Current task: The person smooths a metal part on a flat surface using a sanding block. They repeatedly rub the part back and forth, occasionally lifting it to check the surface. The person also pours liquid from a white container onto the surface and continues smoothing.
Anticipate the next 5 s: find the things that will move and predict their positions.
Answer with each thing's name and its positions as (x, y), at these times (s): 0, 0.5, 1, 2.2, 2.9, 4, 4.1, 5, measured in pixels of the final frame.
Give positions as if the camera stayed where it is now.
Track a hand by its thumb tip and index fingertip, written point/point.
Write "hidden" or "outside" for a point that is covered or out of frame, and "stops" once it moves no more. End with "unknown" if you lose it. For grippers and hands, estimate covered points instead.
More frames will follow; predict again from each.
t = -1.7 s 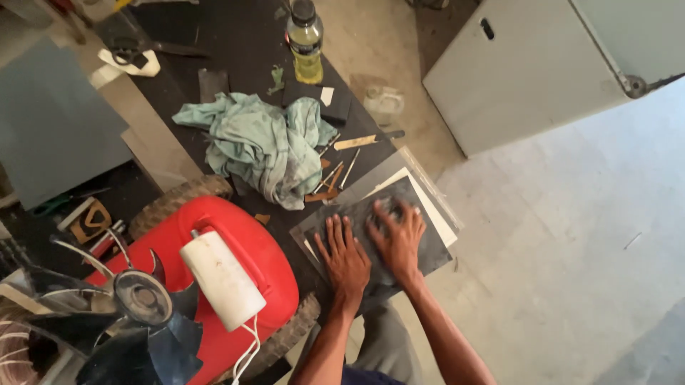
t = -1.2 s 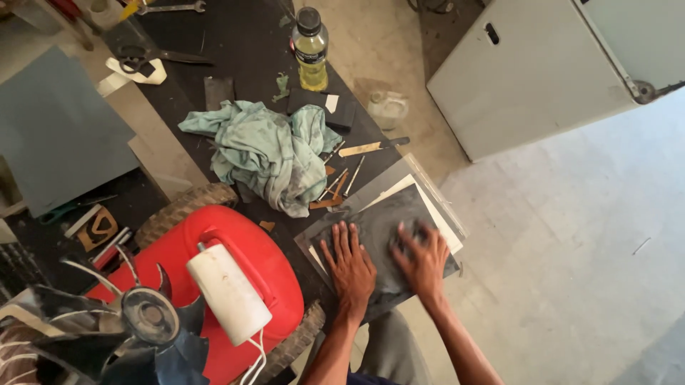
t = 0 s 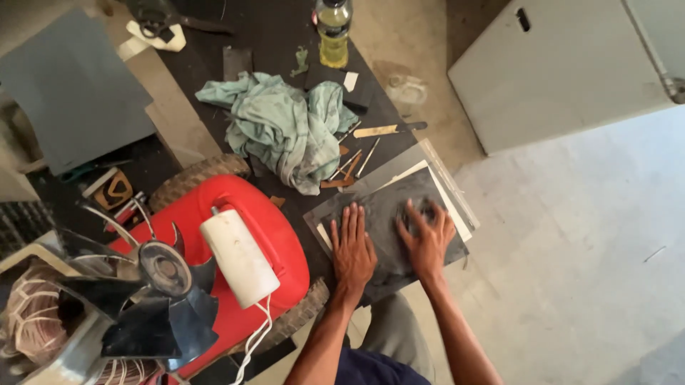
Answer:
finned metal cylinder head: (422, 219) (399, 232) (416, 197) (630, 333) outside outside outside (304, 107)
left hand: (365, 232)/(362, 208) (364, 232)/(360, 206) (365, 229)/(360, 204) (426, 255)/(415, 231) (429, 235)/(409, 225) (484, 166)/(453, 159) (444, 169)/(419, 168) (362, 182)/(340, 178)
right hand: (398, 222)/(407, 203) (377, 243)/(381, 223) (395, 202)/(404, 182) (652, 301)/(608, 275) outside/(630, 180) (571, 1)/(533, 46) (562, 3)/(526, 47) (324, 145)/(302, 117)

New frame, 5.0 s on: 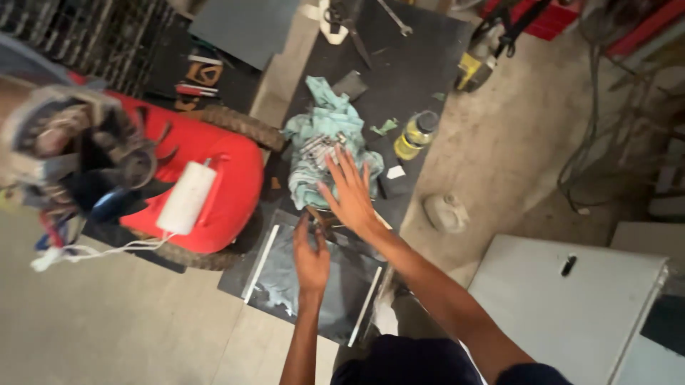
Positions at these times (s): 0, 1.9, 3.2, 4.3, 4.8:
white plastic jug: (445, 212) (491, 211) (503, 116) (507, 108) (509, 107)
left hand: (318, 232)/(310, 215) (341, 314)/(331, 304) (325, 323)/(319, 330) stops
right hand: (324, 187)/(329, 159) (500, 200)/(508, 183) (455, 113)/(458, 100) (448, 111)/(452, 96) (449, 112)/(453, 96)

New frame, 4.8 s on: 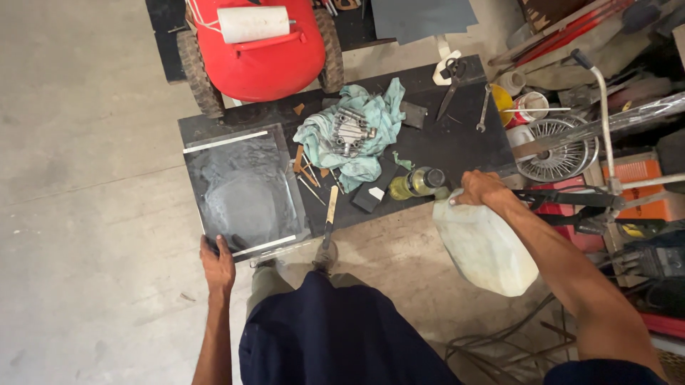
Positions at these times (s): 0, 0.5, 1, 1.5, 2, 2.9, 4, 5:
white plastic jug: (486, 245) (484, 240) (515, 206) (502, 137) stops
red jug cap: (439, 187) (439, 187) (439, 187) (439, 187) (454, 186) (340, 238) (285, 199) (546, 84)
left hand: (218, 235)/(204, 237) (218, 235)/(204, 238) (215, 237)/(200, 239) (210, 238)/(196, 241) (208, 245)/(198, 250) (180, 235)/(174, 236) (177, 242)/(177, 243) (179, 266)/(176, 269)
right hand: (452, 200)/(465, 195) (458, 199)/(468, 195) (546, 177)/(561, 168) (538, 117)/(556, 105) (445, 183)/(454, 176) (339, 246)/(356, 224) (293, 207)/(309, 186) (542, 103)/(538, 78)

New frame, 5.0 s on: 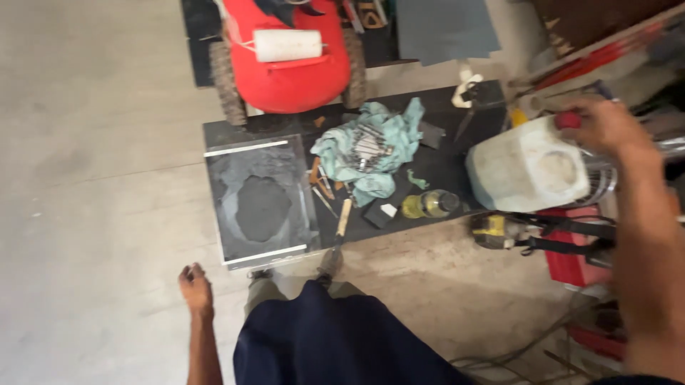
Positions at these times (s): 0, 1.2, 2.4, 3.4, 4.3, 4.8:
finned metal cylinder head: (369, 145) (379, 144) (248, 211) (244, 217) (253, 201) (272, 222)
left hand: (193, 263)/(188, 266) (142, 191)/(144, 184) (255, 171)/(278, 169) stops
right hand: (563, 136)/(561, 111) (363, 145)/(399, 133) (238, 192)/(261, 204) (237, 199)/(255, 213) (246, 178)/(265, 190) (267, 203)/(285, 218)

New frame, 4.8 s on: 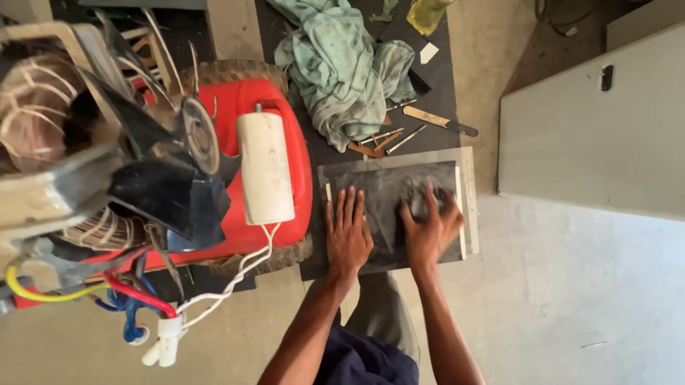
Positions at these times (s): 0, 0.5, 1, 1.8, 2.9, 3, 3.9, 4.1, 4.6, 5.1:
finned metal cylinder head: (428, 203) (403, 230) (416, 197) (406, 229) (428, 198) (407, 212) (415, 196) (426, 219) (404, 225) (424, 196)
right hand: (404, 207)/(428, 187) (378, 244)/(394, 218) (393, 202)/(414, 182) (381, 239)/(397, 215) (406, 204)/(425, 181) (378, 224)/(390, 195) (389, 207)/(405, 180) (401, 226)/(419, 202) (375, 236)/(388, 211) (401, 199)/(421, 177)

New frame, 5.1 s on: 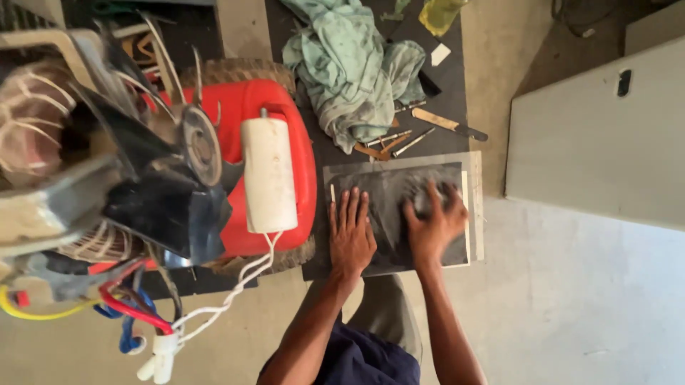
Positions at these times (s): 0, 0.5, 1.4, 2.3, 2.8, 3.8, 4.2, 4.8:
finned metal cylinder head: (430, 201) (424, 234) (420, 235) (411, 229) (423, 200) (408, 229) (432, 233) (423, 240)
right hand: (407, 203)/(428, 182) (398, 246)/(414, 220) (398, 251)/(411, 224) (383, 244)/(397, 219) (398, 209)/(414, 182) (381, 245)/(393, 217) (405, 242)/(422, 218) (401, 253)/(413, 228)

